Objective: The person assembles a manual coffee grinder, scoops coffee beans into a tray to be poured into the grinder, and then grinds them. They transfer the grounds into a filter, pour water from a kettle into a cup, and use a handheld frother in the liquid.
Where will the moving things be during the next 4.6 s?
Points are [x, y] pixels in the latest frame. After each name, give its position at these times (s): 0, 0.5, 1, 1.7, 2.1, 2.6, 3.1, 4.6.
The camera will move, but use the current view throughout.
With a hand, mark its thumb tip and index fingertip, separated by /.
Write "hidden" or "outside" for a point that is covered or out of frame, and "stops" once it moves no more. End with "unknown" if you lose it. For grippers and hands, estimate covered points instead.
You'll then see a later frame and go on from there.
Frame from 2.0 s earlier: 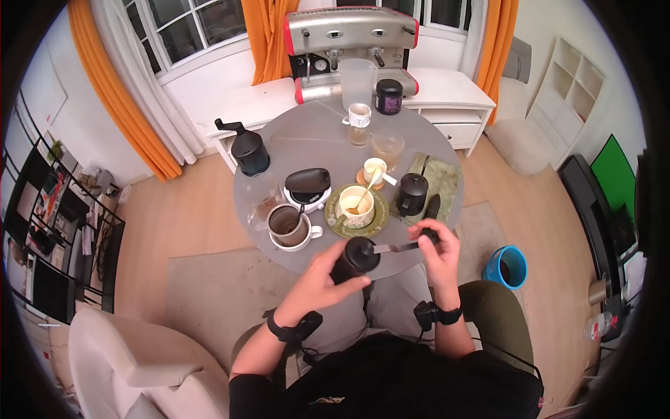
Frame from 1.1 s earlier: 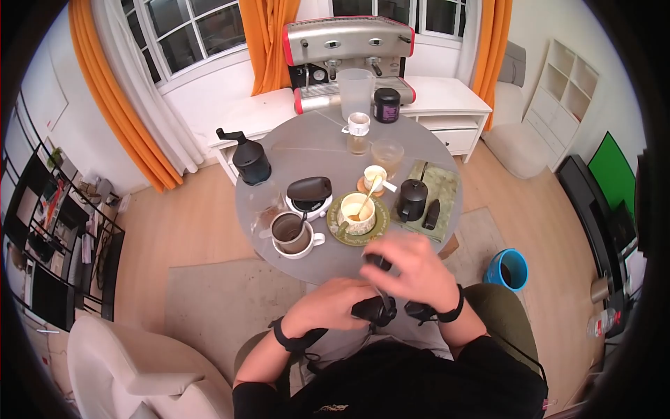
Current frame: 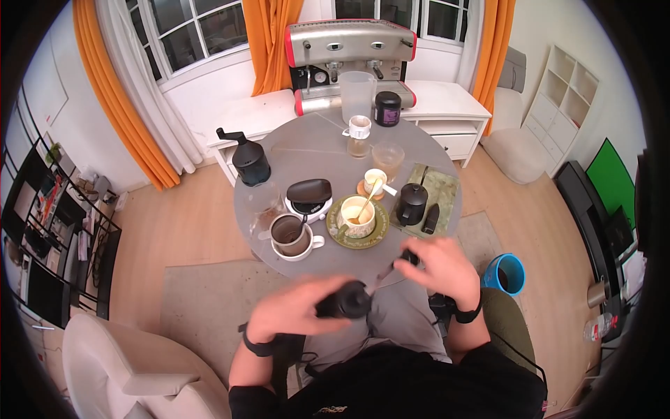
slim black manual coffee grinder with metal crank: [342, 302] [366, 293] [329, 281] [364, 315] [350, 291] [360, 312] [340, 287] [358, 304]
left hand: [346, 323]/[359, 284] [360, 306]/[375, 279] [329, 293]/[342, 263] [347, 328]/[373, 300] [342, 303]/[359, 277] [345, 317]/[367, 296] [332, 299]/[348, 272] [345, 313]/[355, 290]
right hand: [400, 258]/[412, 244] [349, 356]/[354, 334] [386, 318]/[408, 300] [401, 257]/[411, 240] [370, 366]/[384, 346] [375, 276]/[383, 249] [362, 360]/[373, 341] [363, 278]/[361, 254]

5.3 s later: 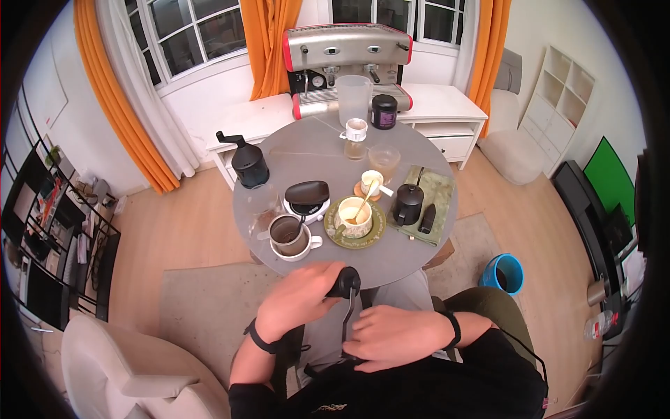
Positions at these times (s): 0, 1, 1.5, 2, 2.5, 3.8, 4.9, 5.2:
slim black manual coffee grinder with metal crank: [342, 283] [352, 289] [337, 292] [354, 310] [333, 279] [372, 296] [358, 287] [344, 272]
left hand: [336, 298]/[347, 270] [341, 302]/[350, 281] [333, 311]/[346, 283] [339, 323]/[349, 299] [332, 297]/[339, 268] [365, 300]/[369, 282] [353, 292]/[355, 273] [337, 281]/[339, 257]
right hand: [363, 368]/[358, 349] [347, 357]/[336, 336] [393, 288]/[403, 276] [342, 296]/[339, 268] [381, 346]/[385, 326] [376, 270]/[379, 241] [395, 244]/[403, 221] [378, 342]/[384, 324]

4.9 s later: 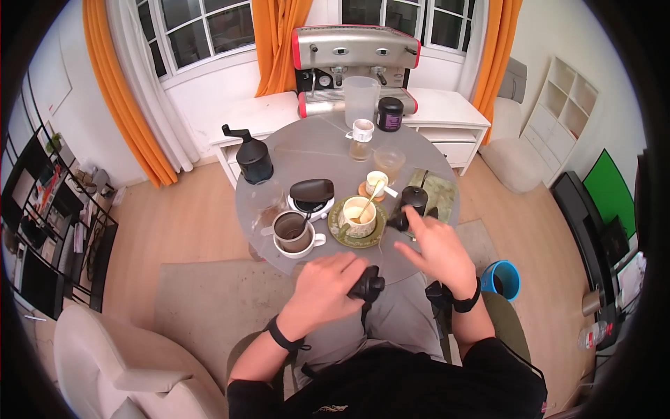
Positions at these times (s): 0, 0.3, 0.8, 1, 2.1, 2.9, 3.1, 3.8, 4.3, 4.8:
slim black manual coffee grinder with metal crank: [363, 285] [349, 270] [371, 273] [357, 292] [376, 299] [348, 269] [345, 267] [340, 262] [344, 264] [353, 268]
left hand: [359, 290]/[362, 271] [342, 279]/[346, 255] [364, 290]/[362, 272] [371, 293]/[367, 276] [369, 302]/[376, 281] [350, 274]/[350, 254] [345, 273]/[345, 252] [342, 270]/[340, 249] [347, 272]/[346, 253] [351, 276]/[353, 257]
right hand: [401, 244]/[410, 221] [381, 342]/[386, 323] [354, 318]/[353, 303] [349, 310]/[346, 291] [380, 224]/[384, 218] [372, 308]/[382, 311] [365, 314]/[375, 316] [366, 321]/[375, 314] [366, 324]/[375, 318] [344, 340]/[352, 334]

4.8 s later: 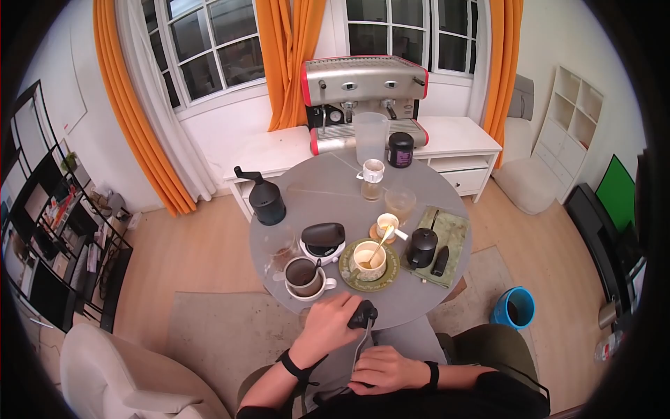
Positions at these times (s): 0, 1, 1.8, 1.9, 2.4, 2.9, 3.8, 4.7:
slim black manual coffee grinder with metal crank: [360, 315] [340, 304] [377, 330] [376, 330] [337, 303] [370, 314] [332, 299] [345, 309]
left hand: [358, 321]/[360, 304] [346, 308]/[342, 291] [375, 338]/[378, 314] [375, 338]/[376, 317] [338, 307]/[335, 290] [360, 326]/[365, 310] [333, 304]/[329, 287] [354, 315]/[348, 301]
right hand: [348, 381]/[356, 377] [378, 310]/[383, 309] [347, 291]/[350, 283] [362, 270]/[369, 263] [366, 339]/[372, 338] [321, 359]/[325, 351] [365, 345]/[367, 339] [365, 260]/[370, 254]

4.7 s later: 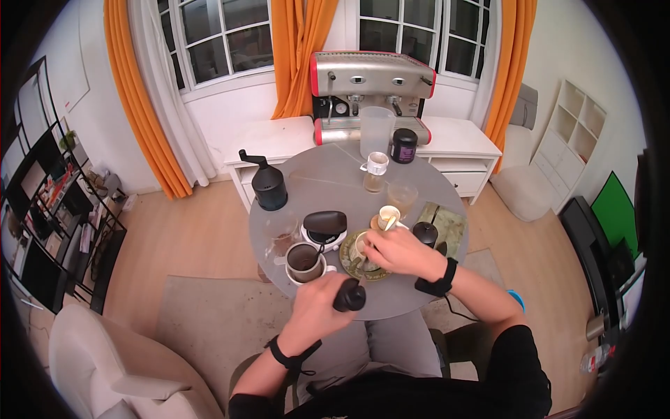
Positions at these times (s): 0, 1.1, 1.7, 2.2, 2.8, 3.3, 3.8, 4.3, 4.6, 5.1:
slim black manual coffee grinder with metal crank: [348, 295] [367, 319] [335, 291] [364, 305] [350, 300] [353, 299] [366, 311] [335, 287] [355, 299] [363, 310]
left hand: [357, 302]/[352, 286] [373, 327]/[373, 305] [342, 295]/[339, 277] [361, 308]/[364, 296] [350, 306]/[351, 286] [348, 306]/[352, 287] [363, 318]/[366, 300] [334, 293]/[334, 276] [350, 304]/[352, 289] [360, 318]/[363, 298]
right hand: [369, 248]/[374, 242] [348, 253]/[352, 243] [374, 321]/[389, 309] [320, 368]/[342, 348] [379, 271]/[391, 264] [336, 369]/[355, 359] [364, 245]/[377, 236] [361, 340]/[374, 330] [332, 360]/[348, 348] [364, 241]/[377, 236]

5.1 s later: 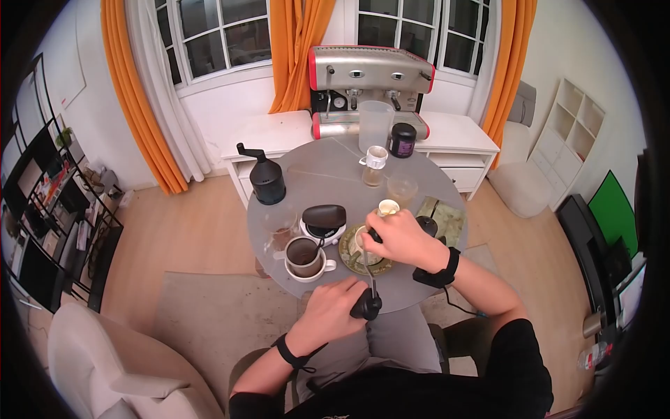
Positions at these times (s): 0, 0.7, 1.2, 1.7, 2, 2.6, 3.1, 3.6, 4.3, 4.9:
slim black manual coffee grinder with metal crank: [364, 305] [343, 286] [369, 310] [339, 293] [326, 283] [344, 295] [359, 307] [330, 282] [386, 332] [337, 290]
left hand: [361, 313]/[364, 292] [340, 292]/[343, 275] [365, 319]/[371, 297] [340, 297]/[341, 281] [328, 287]/[327, 269] [365, 313]/[366, 296] [353, 313]/[357, 294] [332, 285]/[329, 268] [376, 334]/[389, 317] [342, 293]/[341, 276]
right hand: [365, 234]/[378, 230] [348, 357]/[363, 348] [339, 263]/[350, 257] [371, 266]/[381, 257] [358, 326]/[371, 317] [326, 323]/[340, 313] [371, 240]/[382, 233] [365, 320]/[377, 312] [360, 296]/[375, 287] [379, 285]/[386, 279]

